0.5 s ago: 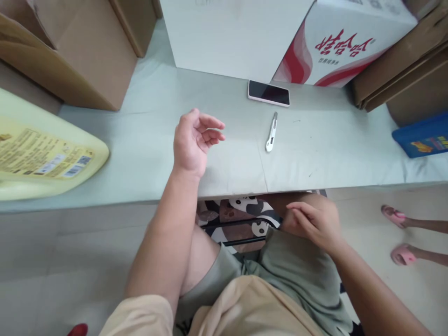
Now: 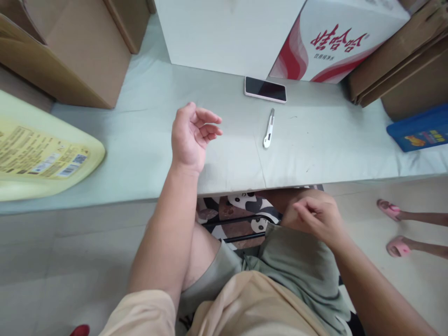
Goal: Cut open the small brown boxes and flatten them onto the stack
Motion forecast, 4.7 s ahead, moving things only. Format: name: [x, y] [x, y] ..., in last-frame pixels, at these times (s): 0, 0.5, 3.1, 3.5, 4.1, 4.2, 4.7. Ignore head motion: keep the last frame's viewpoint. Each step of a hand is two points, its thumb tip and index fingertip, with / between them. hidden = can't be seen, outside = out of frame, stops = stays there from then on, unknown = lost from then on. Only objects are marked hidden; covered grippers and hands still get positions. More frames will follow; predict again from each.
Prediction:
small brown cardboard box: [70, 56] [70, 56] hidden [200, 138] [221, 130] [223, 129] [215, 151]
left hand: [183, 84]/[211, 119] [153, 73]/[189, 114] unknown
right hand: [295, 204]/[297, 213] [332, 182]/[328, 181] [256, 106]/[254, 87] [256, 106]/[254, 85] [268, 138]/[275, 108] [267, 135]/[297, 89] [285, 135]/[274, 116]

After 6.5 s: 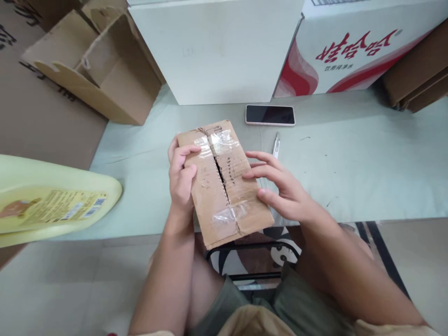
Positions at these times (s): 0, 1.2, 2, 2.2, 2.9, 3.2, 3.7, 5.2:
small brown cardboard box: [224, 183] [240, 182] [240, 184] [239, 184] [245, 179] [247, 178] [247, 179] [252, 176]
white utility knife: [276, 147] [287, 185] [266, 167] [266, 170] [344, 214] [358, 225] [355, 224] [350, 157]
left hand: [192, 165]/[199, 153] [215, 171]/[217, 156] [219, 173]/[218, 156] [219, 173]/[217, 156] [215, 169]/[217, 155] [215, 169]/[217, 154] [214, 169]/[217, 155] [205, 169]/[189, 139]
right hand: [255, 188]/[245, 178] [281, 197]/[266, 168] [259, 173]/[251, 158] [261, 172]/[251, 166] [331, 211]/[345, 231] [337, 226]/[387, 247] [336, 225]/[364, 246] [382, 172]/[339, 168]

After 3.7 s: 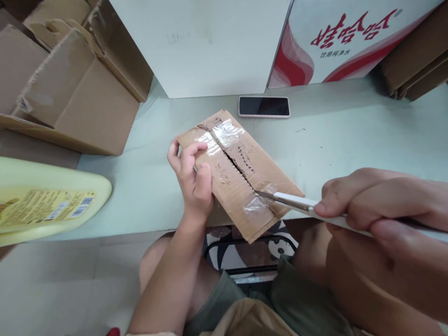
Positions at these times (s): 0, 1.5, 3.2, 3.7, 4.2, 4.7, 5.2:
small brown cardboard box: [238, 174] [242, 170] [193, 176] [230, 140] [226, 130] [227, 137] [229, 152]
white utility knife: [343, 218] [341, 146] [299, 145] stops
left hand: [203, 164]/[206, 149] [190, 164]/[173, 132] unknown
right hand: [325, 220]/[353, 242] [374, 161]/[330, 159] [276, 172]/[249, 176] [250, 182]/[251, 172] [251, 170]/[253, 165] [254, 167]/[263, 146] [289, 145]/[281, 145]

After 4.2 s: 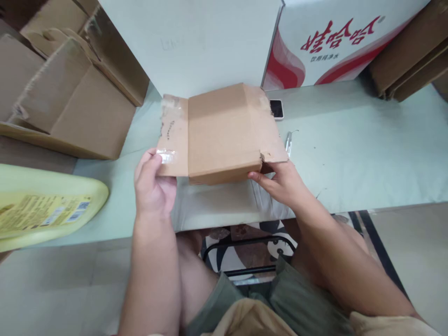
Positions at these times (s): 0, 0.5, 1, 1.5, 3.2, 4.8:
small brown cardboard box: [221, 133] [221, 141] [223, 155] [202, 158] hidden hidden
small brown cardboard box: [70, 105] [70, 105] [70, 105] [70, 105] [70, 105] [187, 165]
left hand: [163, 154]/[165, 158] [187, 161]/[180, 151] [160, 158]/[166, 162] [131, 148]/[156, 151] [113, 155]/[130, 172] outside
right hand: [246, 171]/[248, 167] [247, 168]/[257, 148] [281, 147]/[273, 146] [276, 149]/[275, 162] [443, 98]/[443, 97] [222, 180]/[230, 147]

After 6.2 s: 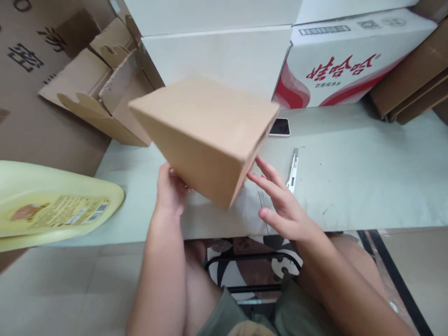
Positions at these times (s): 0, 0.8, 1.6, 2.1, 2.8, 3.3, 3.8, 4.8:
small brown cardboard box: [206, 140] [226, 185] [230, 184] stops
white utility knife: [293, 170] [293, 170] [278, 158] [285, 176] [310, 244] [306, 247] [290, 244] [295, 232]
right hand: [256, 212]/[242, 177] [259, 204]/[251, 205] [290, 177]/[281, 168] unknown

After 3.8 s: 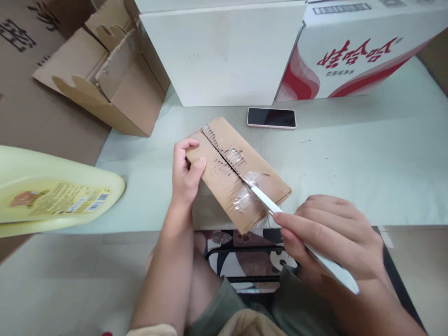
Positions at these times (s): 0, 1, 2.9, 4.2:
small brown cardboard box: [236, 174] [236, 175] [231, 173] [253, 142]
white utility knife: [301, 235] [306, 224] [297, 156] [297, 156]
left hand: [205, 160]/[196, 147] [206, 160]/[197, 147] [196, 152]/[184, 144] [213, 170]/[216, 148]
right hand: [284, 223]/[277, 230] [288, 214]/[278, 221] [287, 174]/[280, 178] [267, 177]/[282, 166]

